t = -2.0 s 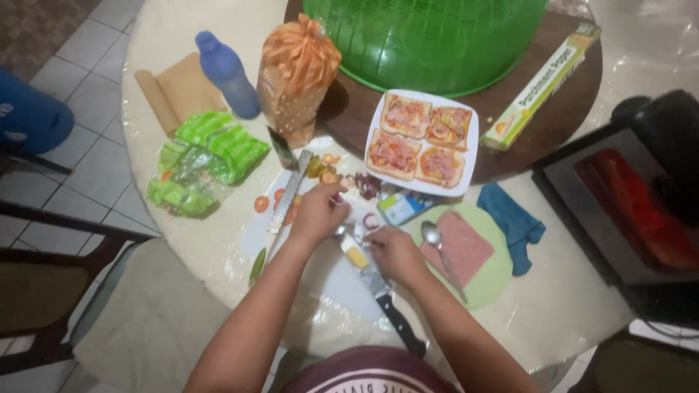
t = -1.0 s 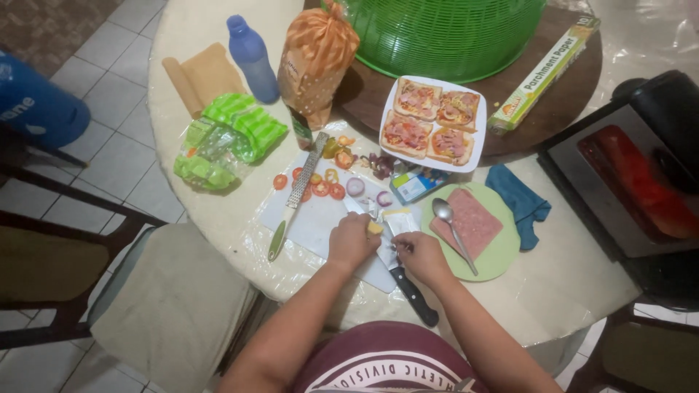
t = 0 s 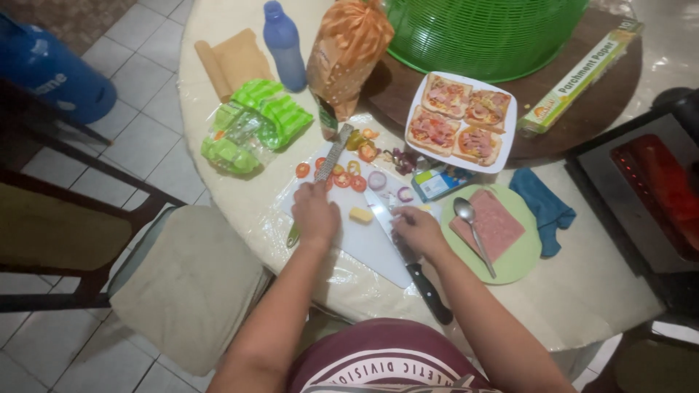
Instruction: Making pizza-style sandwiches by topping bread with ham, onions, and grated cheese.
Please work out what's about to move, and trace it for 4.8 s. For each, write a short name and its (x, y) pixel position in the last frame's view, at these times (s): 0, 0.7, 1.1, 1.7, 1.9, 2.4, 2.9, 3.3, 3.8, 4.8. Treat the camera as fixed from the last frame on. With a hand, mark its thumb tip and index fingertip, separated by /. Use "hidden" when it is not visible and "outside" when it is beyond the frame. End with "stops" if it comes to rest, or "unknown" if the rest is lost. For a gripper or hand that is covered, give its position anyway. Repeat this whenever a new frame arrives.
small yellow cheese block: (360, 216) (360, 214) (360, 213) (362, 221) (392, 205) (473, 163) (497, 131) (498, 130) (493, 138) (485, 142)
long metal grater with green handle: (324, 175) (366, 163) (377, 170) (363, 148) (384, 147) (434, 153) (448, 161) (451, 161) (450, 166) (448, 168)
left hand: (335, 204)/(322, 183) (362, 216)/(361, 196) (357, 218)/(356, 207) (354, 191)/(352, 183) (366, 181)/(360, 176) (418, 173)/(410, 181) (435, 187)/(418, 190) (437, 188)/(422, 189) (439, 190)/(421, 192) (438, 193)/(421, 196)
right hand: (394, 224)/(392, 216) (368, 207)/(362, 208) (395, 218)/(390, 210) (365, 221)/(364, 208) (359, 218)/(360, 210) (472, 169)/(466, 158) (485, 136)/(494, 128) (481, 134)/(487, 129) (482, 140)/(489, 132) (485, 138)/(489, 134)

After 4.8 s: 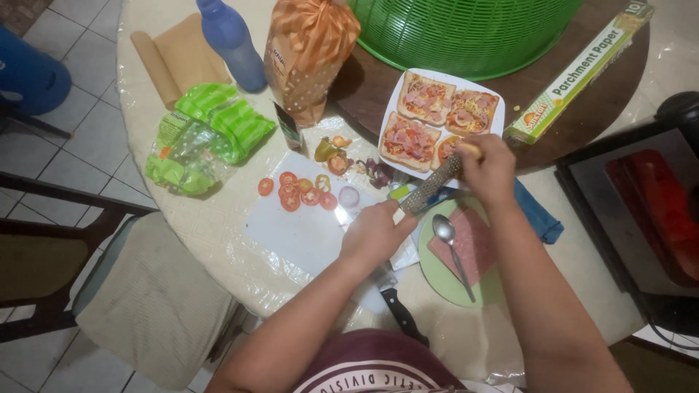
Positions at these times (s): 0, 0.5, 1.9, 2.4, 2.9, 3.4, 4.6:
small yellow cheese block: (469, 150) (479, 145) (472, 145) hidden hidden hidden (487, 150)
right hand: (469, 144)/(474, 139) (468, 142)/(474, 137) (460, 142)/(464, 142) (454, 145)/(461, 143) (456, 144)/(465, 141) (479, 138)/(485, 138) (475, 156)/(485, 140)

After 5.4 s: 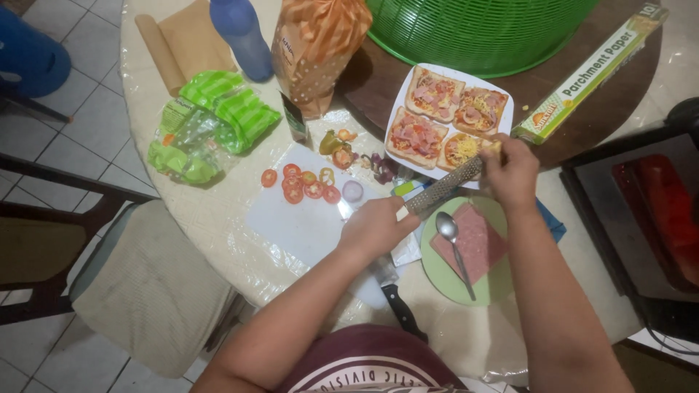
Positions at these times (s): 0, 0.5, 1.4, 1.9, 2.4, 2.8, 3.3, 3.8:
small yellow cheese block: (493, 148) (494, 143) (496, 135) (477, 139) (454, 139) (472, 131) (509, 128) hidden
long metal grater with green handle: (435, 190) (432, 190) (444, 175) (430, 173) (417, 178) (420, 177) (418, 177) (411, 172)
left hand: (418, 219)/(403, 212) (418, 216)/(401, 211) (428, 202)/(410, 196) (418, 198)/(400, 194) (407, 204)/(391, 200) (407, 204)/(394, 201) (400, 209)/(386, 208) (391, 201)/(377, 202)
right hand: (477, 154)/(485, 138) (474, 155)/(483, 139) (485, 143)/(491, 127) (470, 143)/(478, 129) (455, 139)/(459, 124) (455, 140)/(462, 124) (502, 129)/(503, 116) (468, 173)/(465, 148)

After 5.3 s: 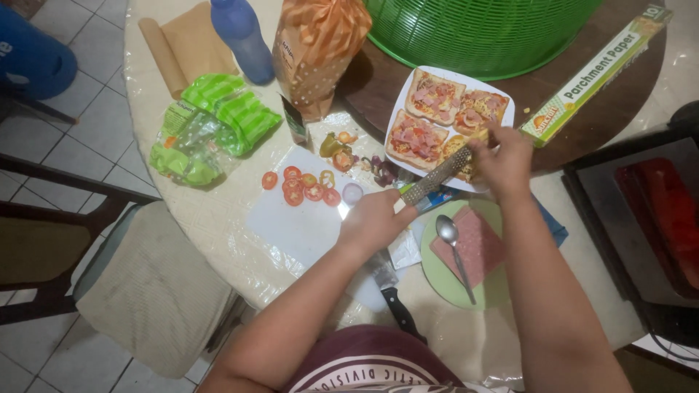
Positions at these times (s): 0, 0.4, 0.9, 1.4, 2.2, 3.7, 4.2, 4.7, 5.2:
small yellow cheese block: (482, 138) (470, 138) (490, 133) (497, 142) (415, 128) (426, 119) (418, 121) (413, 134) (407, 140)
long metal grater with green handle: (428, 182) (426, 180) (425, 178) (420, 175) (375, 179) (374, 159) (375, 165) (378, 169) (376, 172)
left hand: (415, 210)/(401, 204) (413, 208)/(397, 204) (408, 208)/(393, 205) (402, 209)/(388, 201) (372, 207)/(359, 203) (361, 185)/(348, 184) (362, 190)/(347, 191) stops
right hand: (471, 144)/(484, 128) (468, 143)/(484, 128) (489, 141)/(499, 123) (491, 147)/(501, 130) (421, 131)/(425, 115) (416, 131)/(419, 119) (421, 128)/(421, 114) (422, 137)/(423, 121) (418, 141)/(420, 131)

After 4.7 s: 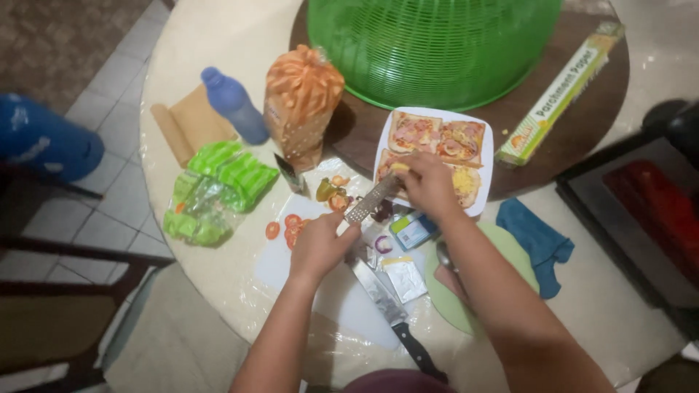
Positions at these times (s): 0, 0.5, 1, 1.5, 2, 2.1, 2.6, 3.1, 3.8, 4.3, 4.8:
small yellow cheese block: (399, 167) (394, 173) (411, 168) (428, 166) (405, 170) (419, 160) (403, 162) hidden hidden hidden hidden
long metal grater with green handle: (368, 203) (367, 206) (369, 208) (375, 209) (367, 211) (370, 207) (363, 205) (359, 209) (362, 208) (368, 211) (378, 214)
left hand: (359, 227)/(343, 230) (357, 226)/(342, 232) (357, 229)/(340, 235) (357, 236)/(340, 246) (355, 236)/(338, 244) (354, 233)/(336, 244) (351, 229)/(334, 243) (354, 236)/(343, 244) (353, 238)/(341, 250) (356, 240)/(343, 251) (364, 241)/(353, 246)
right hand: (407, 169)/(406, 155) (404, 173)/(404, 163) (412, 172)/(414, 162) (426, 172)/(426, 162) (406, 177)/(403, 166) (415, 169)/(410, 158) (397, 170)/(396, 165) (390, 169)/(386, 162) (389, 165)/(388, 161) (422, 154)/(420, 144) (415, 173)/(415, 166)

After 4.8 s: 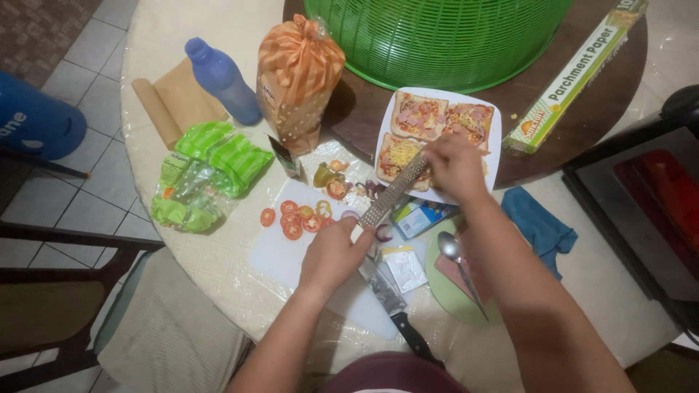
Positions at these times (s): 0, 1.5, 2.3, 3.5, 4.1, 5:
small yellow cheese block: hidden (425, 159) (424, 164) (452, 155) (414, 146) hidden
long metal grater with green handle: (387, 200) (381, 206) (379, 206) (376, 194) (365, 196) (362, 184)
left hand: (372, 229)/(359, 233) (363, 230)/(355, 228) (362, 230)/(354, 229) (356, 223)/(341, 228) (350, 221)/(338, 231) (345, 216)/(329, 226)
right hand: (425, 156)/(425, 148) (421, 165)/(430, 152) (417, 174)/(422, 165) (451, 157)/(455, 145) (432, 144)/(429, 138) (427, 146)/(426, 137)

